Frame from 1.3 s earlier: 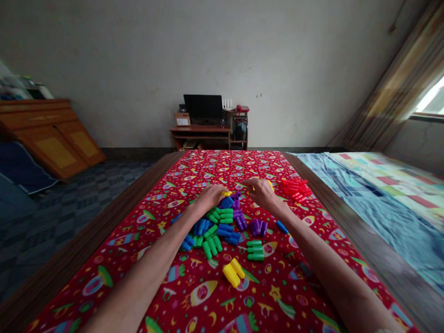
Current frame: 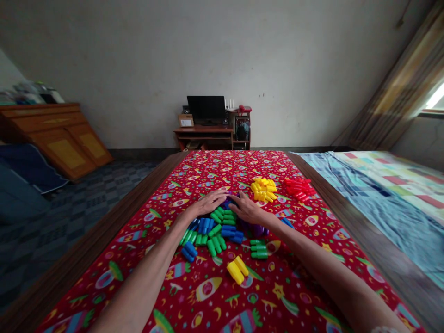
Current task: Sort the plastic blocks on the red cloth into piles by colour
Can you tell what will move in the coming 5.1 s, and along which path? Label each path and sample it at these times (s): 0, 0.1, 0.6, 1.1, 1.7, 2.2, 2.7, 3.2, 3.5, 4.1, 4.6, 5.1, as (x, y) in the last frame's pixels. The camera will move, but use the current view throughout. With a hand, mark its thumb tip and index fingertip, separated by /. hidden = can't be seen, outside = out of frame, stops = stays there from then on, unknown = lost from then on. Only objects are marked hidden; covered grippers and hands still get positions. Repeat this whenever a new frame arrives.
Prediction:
purple plastic block: hidden hidden (246, 213) (308, 219) (310, 221) (310, 221) (310, 221) hidden hidden hidden hidden hidden
purple plastic block: hidden hidden hidden (264, 225) (264, 225) (290, 222) (322, 219) hidden hidden hidden hidden hidden
purple plastic block: hidden hidden hidden hidden hidden (267, 232) (263, 233) (305, 213) hidden hidden hidden hidden
purple plastic block: hidden hidden hidden (260, 245) (260, 245) (260, 245) (260, 245) (260, 245) (260, 245) (258, 238) (318, 211) (327, 224)
left hand: (226, 198)/(230, 196) (227, 200)/(231, 203) (230, 218)/(230, 221) (220, 222)/(225, 214) stops
right hand: (230, 207)/(227, 197) (229, 213)/(225, 203) (249, 218)/(241, 216) (310, 216)/(315, 223) (271, 228)/(262, 222) (315, 207)/(316, 211) (269, 238)/(262, 239) (310, 211)/(302, 213) (299, 207)/(290, 208) (263, 236)/(252, 225) (318, 209)/(317, 212) (244, 241)/(234, 224)

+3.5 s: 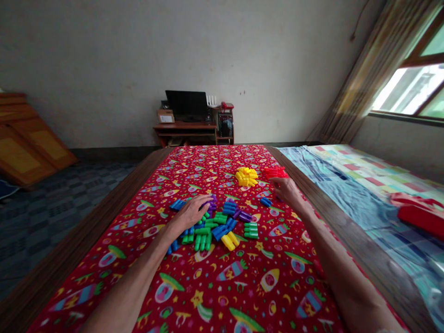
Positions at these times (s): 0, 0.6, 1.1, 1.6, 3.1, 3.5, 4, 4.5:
purple plastic block: (245, 217) (242, 212) (288, 189) (293, 196) hidden hidden hidden hidden
purple plastic block: (237, 214) (237, 214) (237, 214) hidden (232, 209) (275, 185) hidden hidden
purple plastic block: hidden hidden hidden hidden hidden (215, 200) (225, 204) (277, 178)
left hand: (210, 204)/(214, 201) (210, 204)/(214, 200) (210, 204)/(214, 200) (209, 203)/(214, 200) (205, 205)/(207, 193) (216, 203)/(218, 189) (225, 206)/(225, 199) (214, 205)/(218, 197)
right hand: (273, 187)/(268, 189) (247, 212)/(237, 205) (288, 188)/(288, 191) (231, 218)/(222, 205) (232, 214)/(227, 210) (274, 180)/(273, 186) (269, 184)/(266, 188) (276, 182)/(273, 184)

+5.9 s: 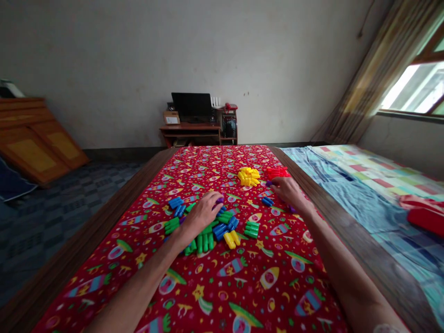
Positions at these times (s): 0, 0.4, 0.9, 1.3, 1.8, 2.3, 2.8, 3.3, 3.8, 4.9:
purple plastic block: (270, 183) (280, 193) hidden hidden hidden hidden hidden hidden hidden hidden
purple plastic block: hidden hidden (213, 208) (231, 204) (285, 190) hidden hidden hidden hidden hidden
purple plastic block: hidden hidden hidden hidden hidden hidden (211, 212) (235, 205) (299, 186) hidden
purple plastic block: hidden hidden hidden hidden hidden hidden hidden (224, 209) (222, 205) (280, 193)
left hand: (222, 204)/(224, 199) (215, 205)/(219, 203) (218, 200)/(216, 194) (230, 198)/(232, 194) (194, 217)/(197, 212) (198, 211)/(205, 206) (218, 202)/(217, 194) (224, 210)/(223, 211) (223, 206)/(221, 204) (230, 207)/(232, 207)
right hand: (272, 187)/(270, 189) (284, 187)/(283, 188) (241, 208)/(239, 204) (233, 208)/(233, 211) (292, 191)/(291, 191) (266, 191)/(263, 194) (236, 214)/(232, 207) (243, 207)/(245, 213) (300, 186)/(302, 188) (286, 196)/(285, 194)

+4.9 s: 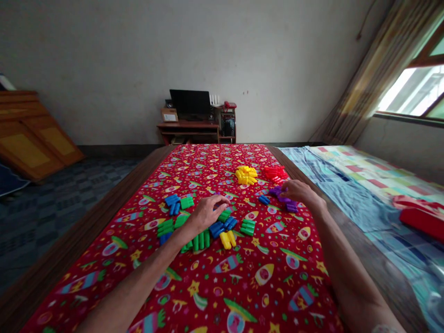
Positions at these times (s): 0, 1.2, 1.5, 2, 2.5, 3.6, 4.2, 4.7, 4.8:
purple plastic block: (217, 196) (217, 196) (217, 196) (217, 196) (228, 198) (284, 189) hidden hidden hidden
left hand: (226, 205)/(229, 205) (227, 211)/(232, 212) (222, 206)/(226, 207) (211, 206)/(220, 200) (227, 199)/(224, 197) (226, 214)/(229, 208) (205, 236)/(214, 223) (207, 210)/(213, 200) (198, 201)/(204, 192)
right hand: (283, 194)/(282, 193) (294, 188)/(292, 193) (294, 182)/(292, 189) (236, 212)/(233, 213) (231, 208)/(225, 201) (292, 195)/(292, 199) (294, 211)/(298, 212) (261, 203)/(257, 203) (260, 200)/(256, 202)

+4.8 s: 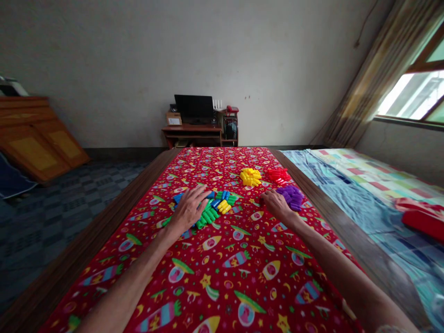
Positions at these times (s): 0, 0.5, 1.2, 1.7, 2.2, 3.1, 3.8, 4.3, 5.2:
yellow plastic block: (224, 207) (224, 207) (224, 207) (224, 207) (224, 207) (239, 181) hidden hidden hidden
blue plastic block: hidden (230, 194) (248, 186) (252, 195) hidden hidden hidden hidden hidden
blue plastic block: hidden (209, 195) (209, 195) (211, 193) (240, 193) (253, 197) hidden hidden hidden
blue plastic block: hidden (215, 203) (215, 203) (215, 203) (214, 201) (213, 198) (220, 194) (253, 193) hidden
blue plastic block: hidden hidden hidden (182, 197) (182, 197) (182, 197) (182, 197) (184, 197) (237, 189)
left hand: (207, 200)/(211, 192) (189, 198)/(193, 193) (191, 201)/(195, 199) (208, 194)/(212, 191) (219, 203)/(220, 196) (214, 201)/(217, 193) (223, 202)/(223, 184) (187, 199)/(186, 193) (218, 200)/(218, 193)
right hand: (264, 201)/(261, 202) (229, 196)/(227, 193) (245, 187)/(240, 188) (227, 200)/(224, 204) (238, 192)/(234, 193) (242, 183)/(241, 185) (227, 194)/(225, 197) (253, 188)/(256, 191) (237, 191)/(239, 195)

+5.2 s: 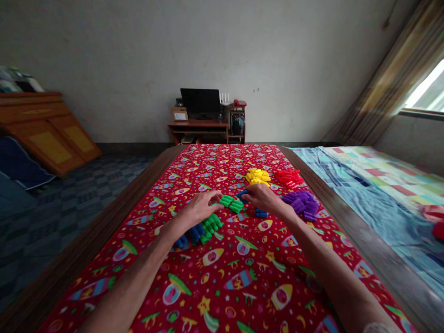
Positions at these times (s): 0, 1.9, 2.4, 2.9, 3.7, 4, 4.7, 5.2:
blue plastic block: (243, 195) (255, 201) hidden hidden hidden hidden hidden hidden
blue plastic block: (194, 234) (196, 238) (210, 202) (257, 188) hidden hidden hidden hidden
blue plastic block: hidden hidden hidden hidden (205, 211) (208, 201) (222, 200) (266, 192)
left hand: (221, 206)/(222, 197) (198, 233)/(202, 224) (217, 206)/(217, 198) (224, 202)/(224, 197) (205, 218)/(207, 213) (205, 206)/(204, 207) (217, 204)/(214, 207) (184, 216)/(182, 210)
right hand: (243, 197)/(246, 200) (263, 194)/(263, 193) (255, 191)/(254, 192) (255, 192)/(254, 190) (253, 193)/(254, 196) (249, 198)/(250, 203) (227, 212)/(224, 201) (271, 190)/(270, 191)

